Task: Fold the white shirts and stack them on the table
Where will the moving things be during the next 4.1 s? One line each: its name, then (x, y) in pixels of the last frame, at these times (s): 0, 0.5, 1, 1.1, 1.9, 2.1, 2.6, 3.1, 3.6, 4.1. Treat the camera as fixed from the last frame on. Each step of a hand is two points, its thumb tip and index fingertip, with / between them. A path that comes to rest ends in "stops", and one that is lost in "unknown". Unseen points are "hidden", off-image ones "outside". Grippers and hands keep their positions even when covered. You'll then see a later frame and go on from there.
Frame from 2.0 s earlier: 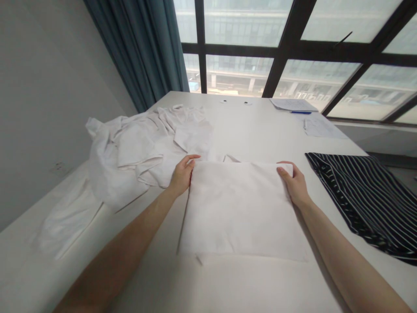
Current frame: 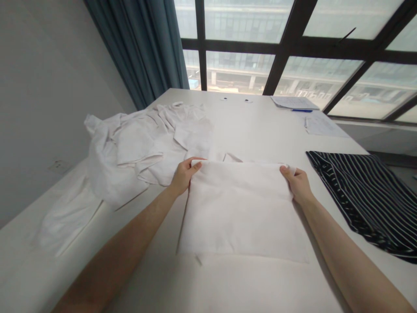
folded white shirt: (240, 205) (240, 205) (240, 210) (238, 213) (239, 217) (238, 218) (238, 219) (240, 214) stops
left hand: (203, 163)/(205, 161) (207, 166)/(206, 162) (215, 181)/(216, 172) (223, 186)/(221, 177) (227, 194)/(220, 188) (228, 197)/(220, 190) (226, 195)/(219, 193) (216, 184)/(210, 183) (209, 179)/(202, 182) (203, 179)/(195, 182)
right hand: (280, 167)/(280, 175) (274, 165)/(271, 165) (261, 178)/(269, 176) (259, 180)/(267, 178) (244, 191)/(244, 189) (239, 194)/(240, 190) (238, 194)/(236, 190) (256, 183)/(264, 186) (270, 183)/(274, 182) (269, 186)/(278, 188)

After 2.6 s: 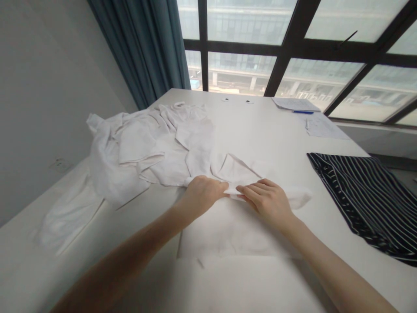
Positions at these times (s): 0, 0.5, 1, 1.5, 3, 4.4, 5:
left hand: (227, 195)/(220, 193) (218, 184)/(211, 183) (210, 179)/(203, 183) (204, 179)/(197, 182) (195, 183)/(191, 189) (214, 185)/(208, 187) (204, 182)/(199, 185)
right hand: (240, 194)/(238, 191) (257, 184)/(265, 187) (271, 184)/(275, 183) (270, 187)/(279, 189) (275, 192)/(280, 189) (266, 190)/(267, 186) (277, 187)/(279, 184)

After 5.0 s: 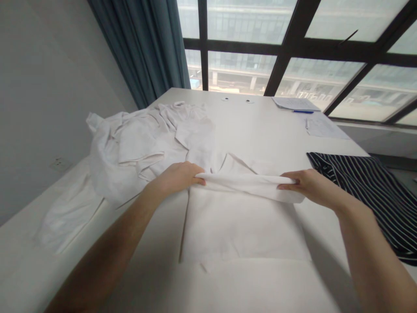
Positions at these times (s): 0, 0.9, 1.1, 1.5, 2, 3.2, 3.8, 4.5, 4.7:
folded white shirt: (242, 214) (238, 208) (238, 209) (238, 209) (238, 202) stops
left hand: (204, 181)/(199, 185) (205, 176)/(207, 161) (225, 188)/(227, 170) (226, 197)/(229, 174) (219, 193)/(223, 173) (219, 233)/(231, 221) (219, 255)/(237, 237) (214, 242)/(229, 236) (201, 241)/(227, 236)
right hand: (277, 186)/(279, 183) (248, 186)/(241, 174) (247, 189)/(238, 177) (249, 200)/(242, 185) (260, 213)/(253, 193) (258, 220)/(248, 206) (260, 223)/(247, 212) (256, 241)/(244, 232) (258, 236)/(245, 232)

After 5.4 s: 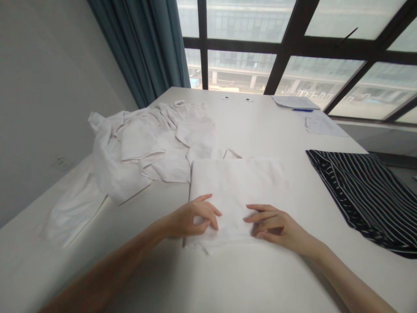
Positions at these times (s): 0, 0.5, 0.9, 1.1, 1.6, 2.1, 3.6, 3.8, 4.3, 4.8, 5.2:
folded white shirt: (238, 198) (237, 199) (237, 199) (237, 199) (237, 199) (237, 199) (238, 205) (237, 210) (236, 213) (233, 217) (229, 221)
left hand: (210, 223)/(216, 232) (219, 239)/(231, 224) (218, 250)/(232, 231) (218, 250)/(232, 231) unknown
right hand: (257, 237)/(254, 239) (259, 214)/(252, 204) (266, 206)/(261, 192) (269, 204)/(264, 190) (275, 200)/(277, 183) (275, 200)/(278, 183) (282, 176)/(276, 173) (277, 181)/(275, 178) (268, 188)/(266, 180) (250, 185)/(263, 188) (244, 191)/(254, 191)

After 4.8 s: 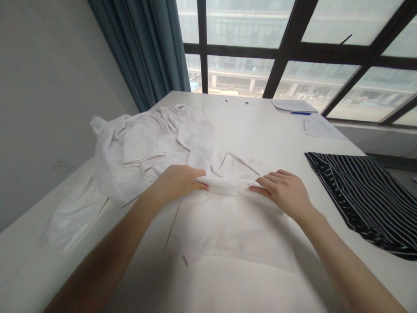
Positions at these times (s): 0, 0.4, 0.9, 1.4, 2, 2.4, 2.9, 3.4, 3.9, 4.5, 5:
folded white shirt: (233, 219) (230, 224) (229, 223) (232, 220) (236, 218) (238, 214) (239, 212) (251, 223) (256, 232) stops
left hand: (209, 186)/(202, 185) (224, 195)/(216, 190) (224, 189)/(212, 185) (216, 180)/(198, 181) (213, 176)/(191, 179) (201, 171)/(192, 176) (200, 166)/(202, 166) (221, 180)/(226, 171) (223, 189)/(234, 183) (222, 189)/(223, 196) (228, 189)/(219, 190)
right hand: (250, 188)/(263, 190) (245, 193)/(254, 194) (253, 189)/(266, 188) (259, 183)/(266, 183) (265, 182)/(268, 181) (269, 178)/(269, 178) (271, 178)/(269, 178) (254, 189)/(249, 179) (247, 195)/(244, 189) (245, 191)/(240, 190) (240, 198)/(237, 192)

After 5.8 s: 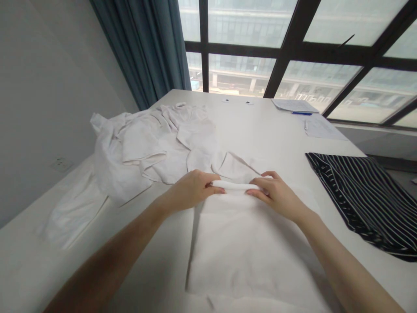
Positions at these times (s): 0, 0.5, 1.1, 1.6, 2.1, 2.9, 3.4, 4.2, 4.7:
folded white shirt: (253, 239) (248, 245) (234, 221) (229, 221) (228, 223) (235, 208) (233, 199) stops
left hand: (224, 189)/(217, 194) (227, 200)/(217, 200) (211, 178)/(202, 180) (217, 185)/(210, 181) (225, 190)/(217, 186) (202, 170)/(199, 168) (206, 172)/(210, 160) (227, 207)/(224, 181) (229, 235)/(236, 206)
right hand: (246, 193)/(248, 192) (237, 197)/(244, 199) (260, 183)/(266, 182) (256, 185)/(262, 181) (252, 191)/(260, 188) (272, 173)/(276, 170) (257, 181)/(245, 174) (246, 213)/(237, 192) (252, 235)/(243, 208)

